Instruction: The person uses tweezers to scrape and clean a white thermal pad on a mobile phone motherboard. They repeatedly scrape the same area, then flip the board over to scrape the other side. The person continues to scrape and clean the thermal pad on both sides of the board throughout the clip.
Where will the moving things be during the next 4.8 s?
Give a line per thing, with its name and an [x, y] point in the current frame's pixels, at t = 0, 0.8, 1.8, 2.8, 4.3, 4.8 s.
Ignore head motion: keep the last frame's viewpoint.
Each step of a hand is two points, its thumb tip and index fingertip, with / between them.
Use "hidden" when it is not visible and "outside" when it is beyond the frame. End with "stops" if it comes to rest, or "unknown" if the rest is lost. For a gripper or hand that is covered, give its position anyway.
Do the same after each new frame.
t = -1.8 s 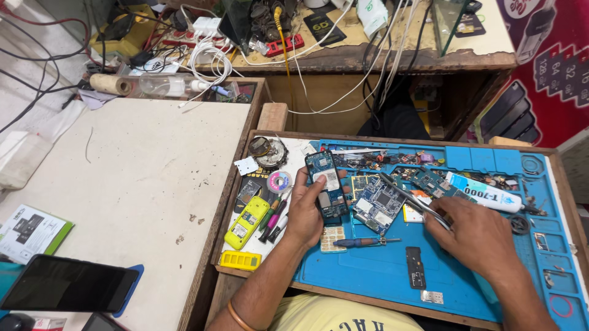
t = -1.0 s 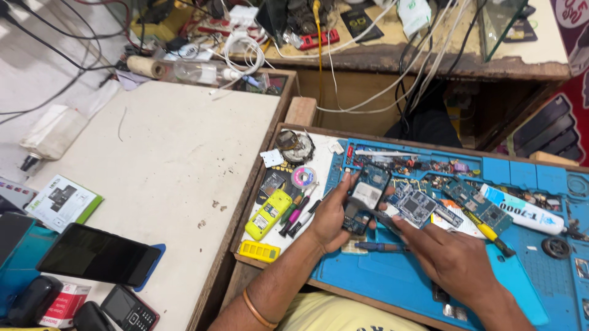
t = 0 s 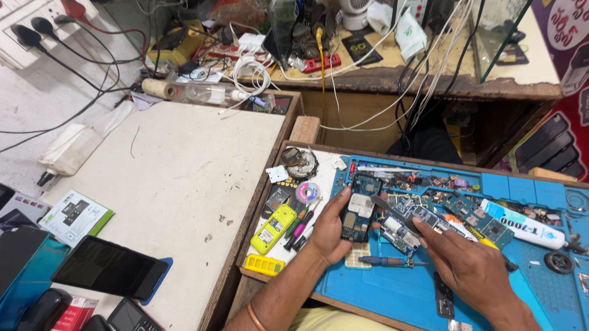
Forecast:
opened phone with blue motherboard: [361, 208] [346, 198] [352, 204] [358, 207] [362, 216] [348, 203]
gray and white cleaning brush: [414, 226] [395, 240] [401, 239] [407, 229] [406, 229] [399, 240]
left hand: [346, 187]/[375, 188] [325, 182]/[356, 174] [335, 185]/[372, 189] [338, 188]/[371, 187] [354, 194]/[376, 194] [327, 184]/[358, 181]
right hand: [422, 248]/[415, 216] [409, 262]/[396, 232] [420, 257]/[403, 230] [422, 252]/[410, 221] [417, 254]/[408, 218] [420, 260]/[400, 231]

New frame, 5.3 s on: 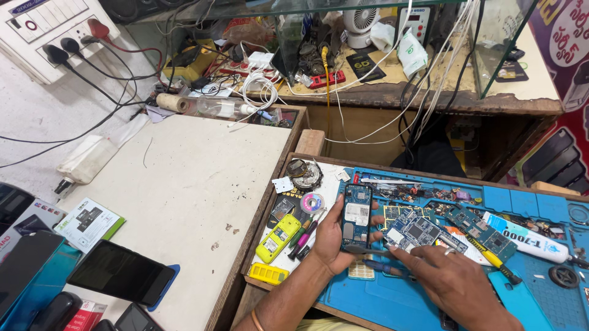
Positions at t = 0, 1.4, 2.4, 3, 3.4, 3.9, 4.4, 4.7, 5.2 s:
opened phone with blue motherboard: [356, 217] [357, 219] [376, 233] [378, 234] [385, 243] [373, 231] [379, 235] [375, 231] [375, 231]
gray and white cleaning brush: [391, 255] [408, 243] [426, 234] [430, 229] [426, 231] [421, 237] [431, 228] stops
left hand: [338, 196]/[370, 199] [338, 196]/[373, 203] [375, 222]/[384, 211] [380, 225]/[384, 207] [387, 235]/[393, 214] [375, 220]/[378, 205] [380, 225]/[385, 212] [375, 221]/[379, 205] [375, 223]/[379, 205]
right hand: [417, 276]/[391, 247] [430, 265]/[408, 234] [436, 256]/[428, 226] [444, 254]/[433, 225] [436, 251]/[430, 226] [432, 259]/[422, 228] [439, 251]/[434, 224] [435, 252]/[431, 227] [440, 252]/[433, 226]

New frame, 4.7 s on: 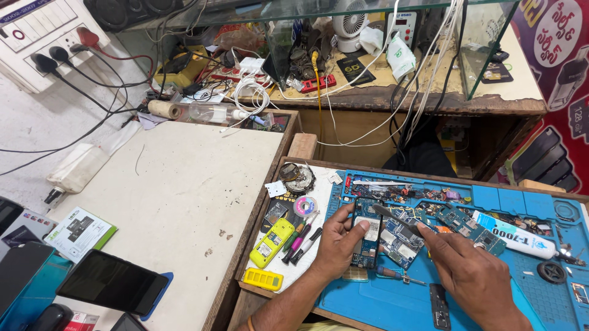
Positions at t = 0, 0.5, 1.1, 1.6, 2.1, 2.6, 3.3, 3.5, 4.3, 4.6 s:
opened phone with blue motherboard: [366, 233] [367, 232] [396, 262] [407, 265] [356, 208] [376, 227] [373, 223] [388, 242] [406, 270] [405, 270]
gray and white cleaning brush: [418, 232] [418, 227] [433, 217] [445, 213] [425, 225] [415, 233] [417, 234] [443, 215] [424, 226] [440, 239]
left hand: [367, 222]/[371, 207] [367, 224]/[371, 206] [396, 263]/[404, 245] [399, 269]/[405, 251] [351, 210]/[352, 198] [371, 227]/[374, 212] [367, 227]/[370, 208] [381, 245]/[387, 225] [398, 279]/[409, 253] [400, 275]/[408, 252]
right hand: [426, 252]/[422, 227] [431, 252]/[423, 226] [425, 258]/[419, 243] [432, 250]/[429, 240] [431, 252]/[433, 222] [421, 256]/[417, 228] [421, 255]/[420, 229] [431, 248]/[431, 228] [411, 265]/[413, 254] [412, 262]/[422, 247]

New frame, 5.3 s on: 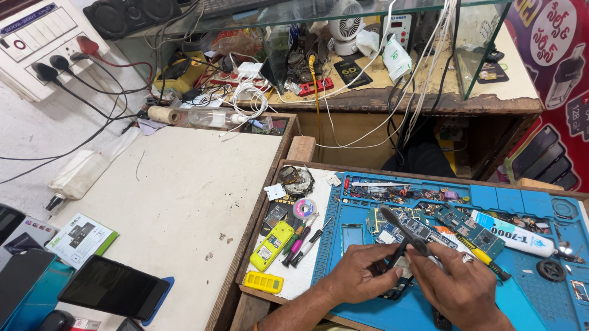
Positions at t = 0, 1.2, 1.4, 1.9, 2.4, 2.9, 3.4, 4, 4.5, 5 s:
opened phone with blue motherboard: [401, 270] [407, 270] [407, 269] [369, 224] [377, 232] [377, 207] [351, 191] [354, 193] [362, 199] [372, 217]
gray and white cleaning brush: [417, 244] [420, 224] [426, 217] [425, 235] [405, 235] [416, 225] [406, 233] [415, 230] [427, 232] [408, 247]
left hand: [397, 273]/[404, 247] [397, 277]/[409, 252] [397, 275]/[406, 251] [364, 225]/[367, 207] [374, 234]/[375, 213] [371, 207]/[375, 192] [348, 192]/[342, 180] [350, 194]/[344, 178] [360, 199]/[355, 177] [367, 215]/[374, 194]
right hand: [414, 265]/[411, 250] [415, 267]/[413, 260] [413, 259]/[413, 239] [424, 250]/[421, 221] [417, 263]/[402, 234] [422, 249]/[419, 223] [415, 258]/[405, 227] [423, 256]/[415, 222] [445, 250]/[434, 227] [425, 264]/[407, 240]

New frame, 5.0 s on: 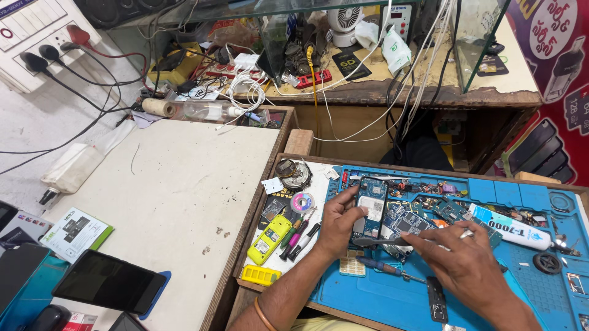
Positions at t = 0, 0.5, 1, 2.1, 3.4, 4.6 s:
gray and white cleaning brush: [405, 242] [412, 242] [411, 242] [407, 238] [407, 245] [431, 228]
right hand: [421, 259]/[404, 234] [432, 258]/[412, 234] [432, 258]/[413, 232] [424, 254]/[409, 233] [425, 259]/[406, 236] [449, 248]/[438, 222]

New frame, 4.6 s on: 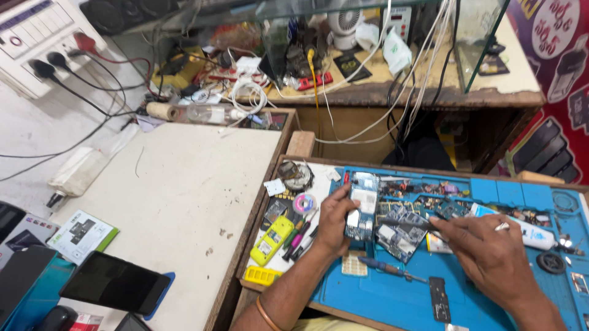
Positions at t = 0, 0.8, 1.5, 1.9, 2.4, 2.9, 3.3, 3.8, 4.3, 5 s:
opened phone with blue motherboard: [362, 206] [370, 215] [368, 213] [368, 207] [370, 208] [368, 210] [372, 213] [371, 214] [370, 213] [366, 209]
gray and white cleaning brush: [429, 226] [421, 228] [404, 238] [423, 229] [408, 233] [414, 239] [413, 239] [408, 242] [418, 232] [411, 238]
left hand: [357, 202]/[365, 184] [366, 211]/[376, 191] [363, 208]/[375, 191] [364, 202]/[364, 185] [367, 206]/[369, 189] [366, 206]/[369, 189] [369, 209]/[373, 193] [368, 210]/[375, 194] [368, 209]/[374, 191] [363, 205]/[368, 191]
right hand: [447, 246]/[436, 221] [436, 246]/[423, 221] [422, 254]/[404, 230] [437, 247]/[424, 219] [421, 250]/[411, 228] [426, 253]/[415, 232] [429, 253]/[413, 233] [425, 257]/[407, 234] [432, 250]/[418, 226] [427, 254]/[412, 231]

